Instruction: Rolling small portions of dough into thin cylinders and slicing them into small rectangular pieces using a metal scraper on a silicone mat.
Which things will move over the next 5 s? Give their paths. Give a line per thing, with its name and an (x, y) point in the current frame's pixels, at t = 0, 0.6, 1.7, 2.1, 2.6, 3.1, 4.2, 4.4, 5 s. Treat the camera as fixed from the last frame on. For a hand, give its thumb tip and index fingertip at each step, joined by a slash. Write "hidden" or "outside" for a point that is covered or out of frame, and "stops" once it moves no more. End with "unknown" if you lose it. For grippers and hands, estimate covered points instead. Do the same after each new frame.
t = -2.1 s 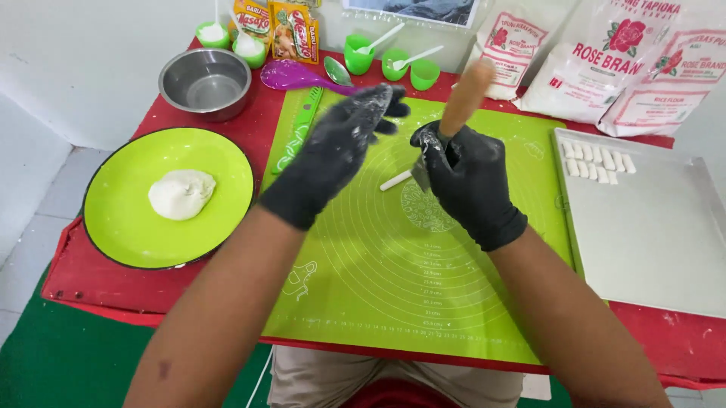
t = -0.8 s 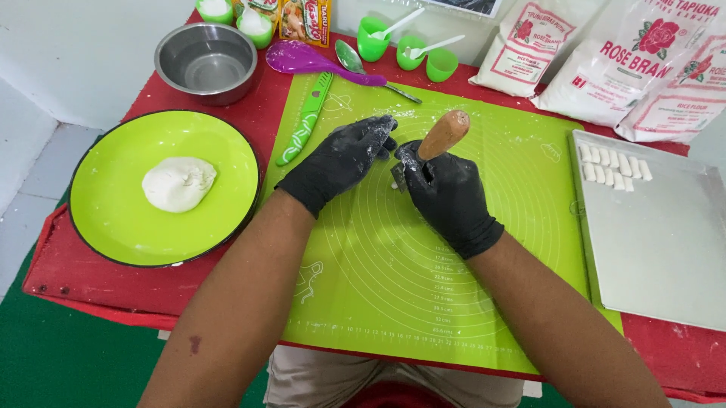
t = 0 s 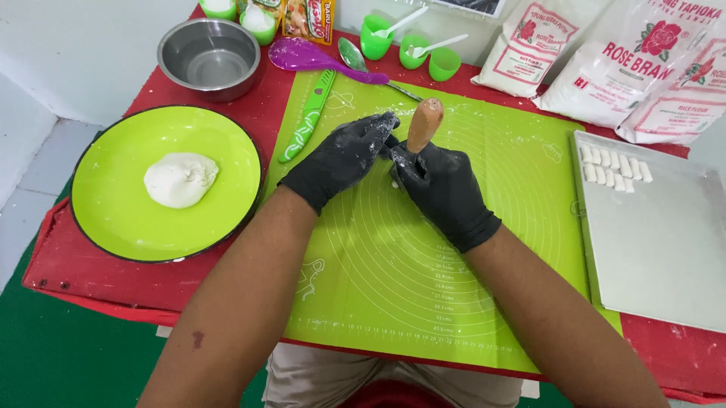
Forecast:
metal scraper with wooden handle: (417, 141) (503, 127) (539, 117) (503, 126) (461, 134) (448, 133) (438, 135) stops
left hand: (384, 137)/(395, 120) (399, 121)/(405, 114) (316, 159)/(331, 157) (222, 137)/(220, 106) (419, 95)/(439, 87) (396, 141)/(411, 117) (397, 128)/(410, 111) (396, 123)/(412, 108) (401, 118)/(417, 113)
right hand: (398, 155)/(413, 174) (462, 126)/(457, 138) (526, 108)/(502, 109) (481, 124)/(465, 124) (440, 135)/(443, 144) (428, 144)/(437, 156) (416, 145)/(435, 166) stops

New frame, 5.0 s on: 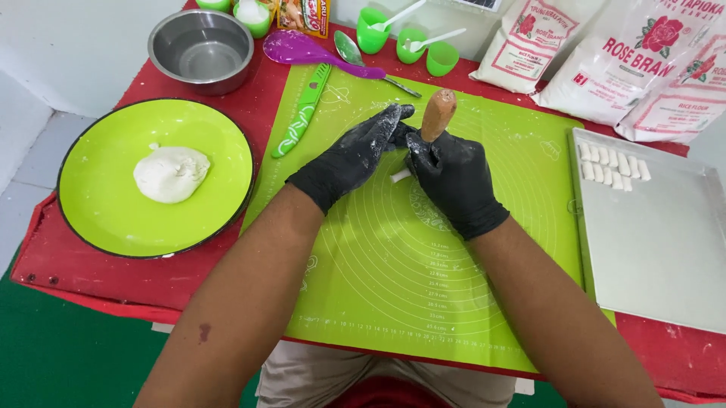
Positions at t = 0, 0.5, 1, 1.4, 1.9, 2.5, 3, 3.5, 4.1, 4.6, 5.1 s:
metal scraper with wooden handle: (431, 131) (480, 128) (495, 124) (491, 132) (487, 133) (486, 131) (485, 126) (484, 127) (469, 135) (497, 119) (494, 117)
short white dough piece: (420, 166) (420, 166) (420, 166) (420, 166) (420, 166) (420, 166) (419, 163) (418, 165) (417, 166) (444, 130) (433, 114)
left hand: (396, 115)/(414, 110) (397, 118)/(417, 114) (407, 132)/(420, 127) (396, 145)/(411, 122) (394, 142)/(411, 118) (398, 143)/(412, 121) (393, 149)/(417, 117) (391, 151)/(417, 113) (399, 134)/(420, 106) (445, 167)/(436, 102) (457, 139)/(447, 98)
right hand: (412, 140)/(429, 159) (444, 115)/(456, 152) (471, 127)/(465, 138) (460, 135)/(460, 143) (458, 138)/(454, 150) (459, 138)/(456, 146) (454, 131)/(451, 145) (463, 132)/(453, 148) (441, 143)/(444, 158) (486, 122)/(481, 133) (486, 115)/(466, 126)

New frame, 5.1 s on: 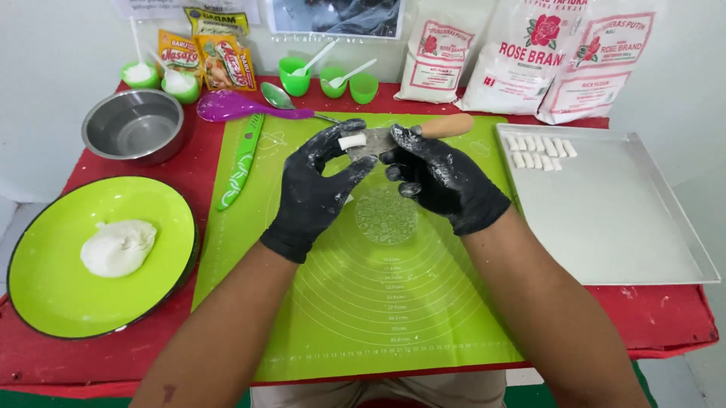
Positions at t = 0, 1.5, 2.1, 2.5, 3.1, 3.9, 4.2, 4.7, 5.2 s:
metal scraper with wooden handle: (408, 134) (626, 183) (604, 192) (585, 180) (578, 176) (574, 184) (572, 185) (613, 178) (600, 171)
short white dough piece: (353, 142) (606, 159) (583, 169) (574, 163) (569, 161) stops
left hand: (375, 161)/(358, 127) (319, 137)/(330, 113) (319, 138)/(330, 115) (320, 140)/(333, 118) stops
right hand: (400, 133)/(387, 146) (631, 203)/(622, 179) (605, 201)/(588, 179) (600, 201)/(576, 168) (595, 199)/(569, 168) (600, 204)/(567, 173) (602, 205)/(567, 176) (628, 195)/(617, 171) (612, 186)/(606, 159)

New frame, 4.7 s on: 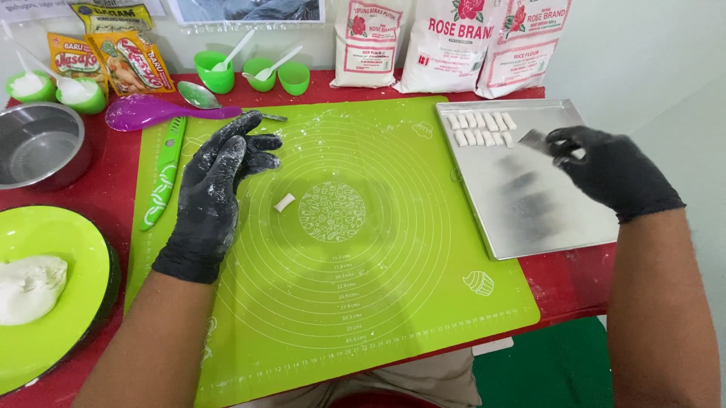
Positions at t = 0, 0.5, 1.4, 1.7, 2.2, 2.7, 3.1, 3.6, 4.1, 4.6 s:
metal scraper with wooden handle: (549, 147) (537, 141) (553, 182) (536, 174) (534, 181) (532, 180) (533, 181) (533, 182) (565, 190) (468, 152)
left hand: (238, 143)/(256, 119) (239, 141)/(257, 119) (240, 143)/(260, 122) (242, 144)/(259, 120) (242, 144)/(259, 120) (240, 141)/(260, 120) (240, 143)/(258, 121) (239, 143)/(257, 120) (225, 137)/(245, 112) (241, 144)/(251, 124)
right hand: (564, 162)/(552, 140) (550, 155)/(542, 129) (550, 184)/(546, 161) (527, 154)/(521, 140) (524, 151)/(516, 134) (517, 147)/(514, 134) (518, 145)/(513, 135) (519, 148)/(518, 139) (570, 209)/(571, 183) (484, 163)/(475, 145)

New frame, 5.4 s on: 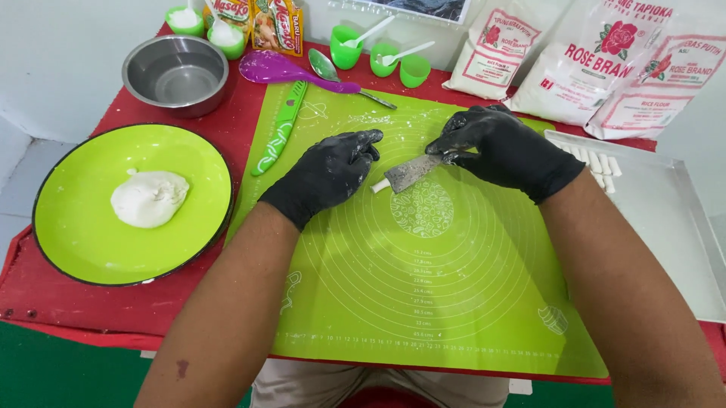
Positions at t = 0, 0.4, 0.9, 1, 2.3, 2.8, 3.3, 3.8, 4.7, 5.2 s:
metal scraper with wooden handle: (433, 161) (433, 161) (436, 161) (434, 164) (429, 168) (440, 162) (651, 179) (684, 235) (637, 203) (633, 199)
short white dough piece: (380, 185) (380, 185) (380, 185) (380, 185) (381, 183) (390, 173) (529, 186) (668, 199) (628, 181) (622, 180)
left hand: (370, 157)/(381, 137) (371, 154)/(381, 134) (377, 148)/(385, 130) (376, 147)/(383, 131) (370, 187)/(385, 132) (366, 167)/(384, 144) (371, 167)/(388, 140) stops
right hand: (440, 158)/(432, 153) (439, 159)/(429, 155) (444, 161)/(439, 156) (439, 165)/(433, 162) (432, 168)/(423, 164) (446, 163)/(439, 159) (656, 205)/(647, 165) (682, 251)/(679, 213) (647, 231)/(632, 188) (645, 227)/(627, 183)

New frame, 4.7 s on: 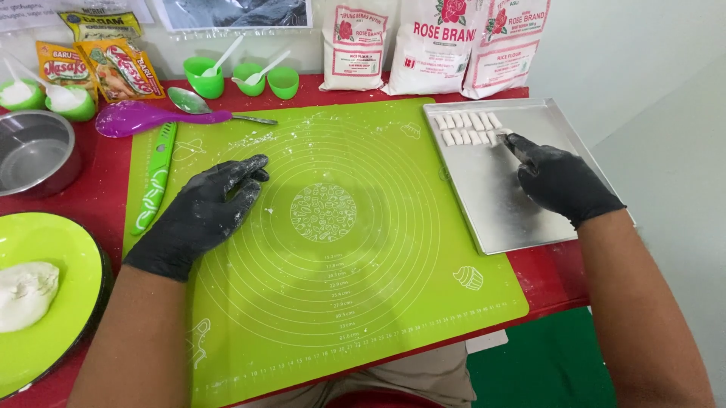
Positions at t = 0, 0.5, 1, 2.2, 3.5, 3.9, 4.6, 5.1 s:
metal scraper with wooden handle: (515, 148) (509, 147) (509, 148) (514, 159) (521, 160) (547, 127) (526, 130) (524, 130)
right hand: (529, 171)/(509, 137) (524, 169)/(501, 134) (524, 169)/(503, 136) (519, 170)/(506, 154) (531, 175)/(517, 161) (537, 143)/(534, 125) (512, 143)/(521, 142) (511, 142)/(524, 145)

